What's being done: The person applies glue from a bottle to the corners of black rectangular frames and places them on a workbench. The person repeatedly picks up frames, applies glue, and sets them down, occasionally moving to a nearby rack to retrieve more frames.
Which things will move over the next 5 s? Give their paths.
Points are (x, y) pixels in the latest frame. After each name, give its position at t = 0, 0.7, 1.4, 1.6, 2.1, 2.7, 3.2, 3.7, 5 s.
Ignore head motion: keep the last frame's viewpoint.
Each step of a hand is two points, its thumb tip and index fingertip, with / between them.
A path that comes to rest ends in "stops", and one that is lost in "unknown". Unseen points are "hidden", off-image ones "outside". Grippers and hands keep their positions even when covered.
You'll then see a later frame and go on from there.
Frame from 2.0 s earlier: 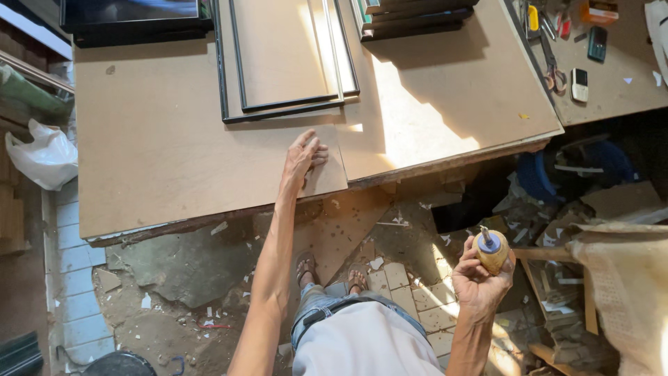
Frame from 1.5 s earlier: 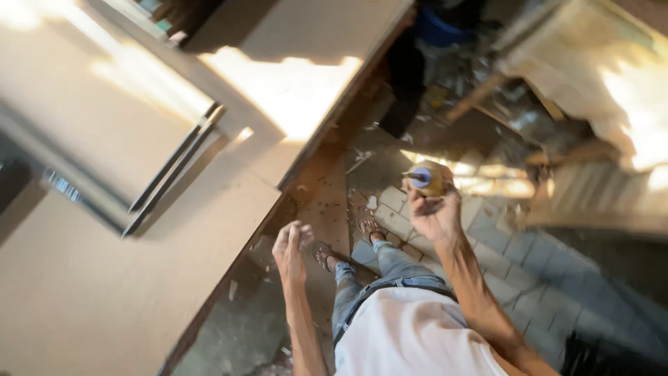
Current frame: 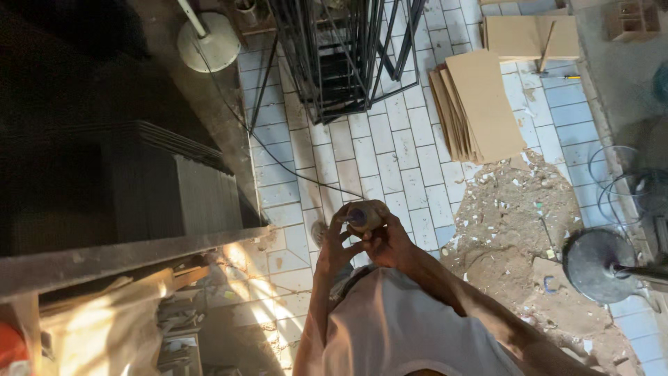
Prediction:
glue bottle with purple nozzle: (364, 217) (294, 79) (240, 45) (215, 35) (222, 26) (243, 11) (248, 53) (233, 32) (210, 39)
bunch of black rectangular frames: (339, 63) (339, 63) outside outside outside outside outside outside outside
pair of black rectangular frames: (402, 47) (402, 47) (402, 47) (402, 47) (402, 47) (436, 9) (449, 34) (471, 57) (373, 91)
left hand: (370, 244)/(350, 208) (311, 91)/(282, 70) (252, 49)/(228, 36) (223, 42)/(206, 29) (228, 32)/(212, 20) (249, 10)/(229, 9) (254, 48)/(234, 54) (239, 30)/(224, 24) (212, 37)/(205, 32)
right hand: (380, 206)/(360, 215) (358, 65)/(344, 76) outside outside outside outside outside outside (340, 5)/outside

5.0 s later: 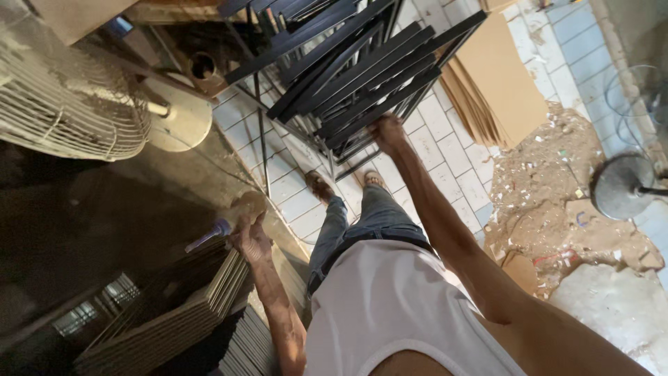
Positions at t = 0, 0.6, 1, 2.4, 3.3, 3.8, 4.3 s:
glue bottle with purple nozzle: (241, 213) (242, 233) (232, 232) (353, 311) outside outside outside
bunch of black rectangular frames: (371, 84) (347, 96) (366, 100) (453, 157) (405, 323) outside outside
left hand: (246, 216)/(227, 202) (240, 240)/(222, 228) (232, 237)/(214, 225) (366, 312)/(334, 315) outside outside outside
right hand: (366, 111)/(360, 103) (352, 79)/(341, 74) (364, 74)/(345, 68) (445, 114)/(428, 121) (371, 340)/(360, 350) outside outside

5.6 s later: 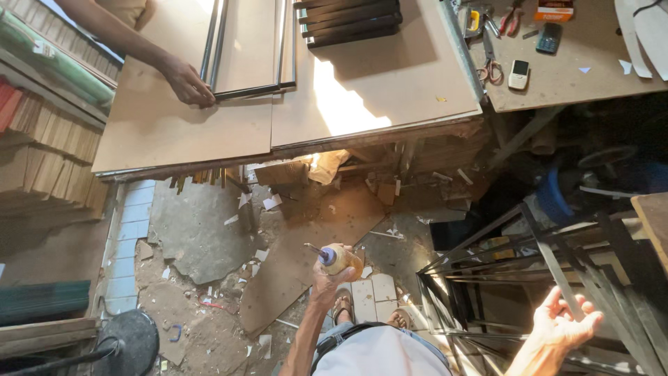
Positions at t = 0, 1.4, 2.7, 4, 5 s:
glue bottle with purple nozzle: (340, 261) (445, 306) (442, 294) (372, 195) (253, 126)
bunch of black rectangular frames: (553, 292) (516, 258) stops
long black rectangular frame: hidden (506, 329) (427, 260) (273, 156) (244, 126)
left hand: (354, 272)/(342, 248) (446, 336)/(461, 297) (379, 269)/(376, 260) (113, 219)/(125, 214) (144, 196)/(129, 193)
right hand: (609, 309)/(590, 304) (512, 321)/(495, 302) (452, 281)/(421, 276) (384, 199)/(363, 181) (254, 128)/(255, 120)

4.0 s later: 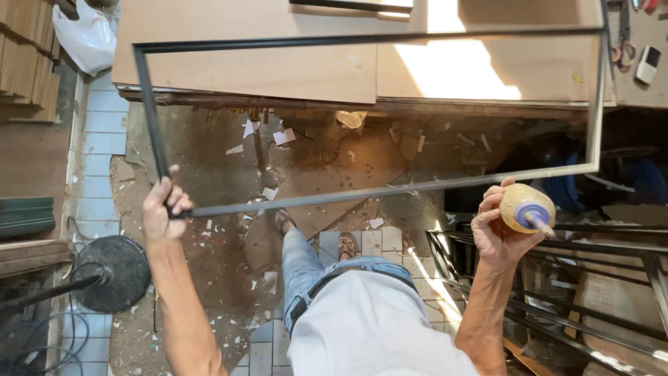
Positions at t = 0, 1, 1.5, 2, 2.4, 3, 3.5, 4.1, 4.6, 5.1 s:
glue bottle with purple nozzle: (526, 209) (389, 86) (374, 70) (404, 82) (396, 83) (265, 49) (228, 69) (200, 94) (208, 70) (196, 7)
long black rectangular frame: (376, 120) (334, 66) (347, 71) (364, 6) (339, 57) (303, 46) (254, 44) (236, 59) (242, 53) (268, 56)
left hand: (163, 173)/(175, 166) (187, 138)/(157, 127) (194, 129)/(156, 120) (221, 63)/(188, 59) (198, 132)/(163, 122) (194, 131)/(165, 124) (194, 132)/(163, 121) (189, 143)/(159, 132) (186, 146)/(164, 137) (189, 152)/(167, 142)
right hand: (551, 221)/(511, 187) (399, 93)/(386, 76) (373, 79)/(368, 64) (399, 92)/(404, 82) (392, 89)/(396, 78) (266, 54)/(268, 52) (232, 86)/(228, 78) (201, 113)/(196, 81) (211, 88)/(202, 55) (189, 18)/outside

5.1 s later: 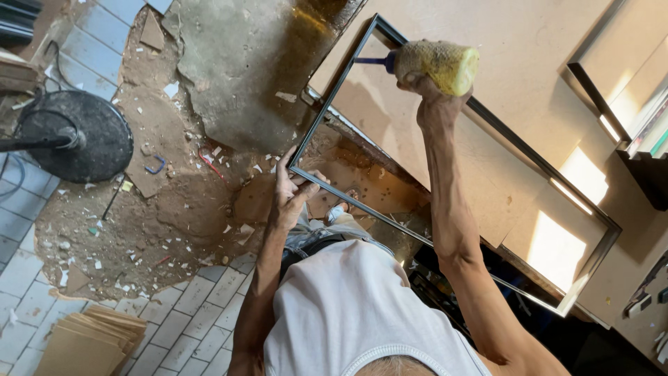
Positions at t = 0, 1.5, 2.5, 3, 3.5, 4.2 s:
glue bottle with purple nozzle: (432, 67) (583, 221) (579, 298) (577, 331) (547, 310) (491, 245)
long black rectangular frame: (457, 172) (436, 173) (435, 161) (418, 163) (419, 161) (417, 167)
left hand: (316, 184)/(294, 149) (272, 148)/(270, 129) (270, 129)/(269, 122) (264, 133)/(266, 129) (259, 125)/(258, 120) (268, 136)/(260, 124)
right hand: (418, 73)/(438, 47) (576, 210)/(596, 210) unknown

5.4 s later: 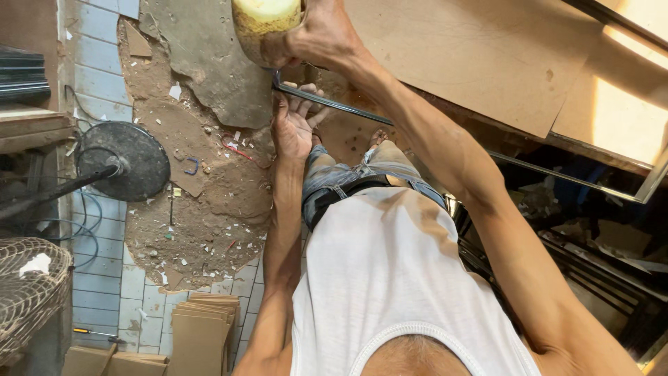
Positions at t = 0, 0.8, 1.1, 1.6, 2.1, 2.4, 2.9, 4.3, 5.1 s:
glue bottle with purple nozzle: (267, 25) (556, 154) (646, 189) (545, 184) (496, 144) (487, 132) (506, 157) (536, 238) (523, 274)
long black rectangular frame: (480, 63) (491, 74) (478, 80) (512, 85) (320, 86) (251, 53) outside outside outside
left hand: (276, 94)/(292, 82) (248, 86)/(265, 78) (208, 63)/(250, 62) (260, 6)/(275, 41) (63, 200)/(115, 207) (104, 229)/(148, 235) (225, 175)/(237, 172) (636, 40)/(606, 51) (501, 149)/(498, 150)
right hand: (293, 25)/outside (543, 158)/(554, 143) (630, 192)/(640, 180) (538, 192)/(550, 196) (491, 151)/(501, 155) (486, 143)/(491, 125) (510, 163)/(506, 142) (541, 248)/(538, 236) (525, 292)/(524, 262)

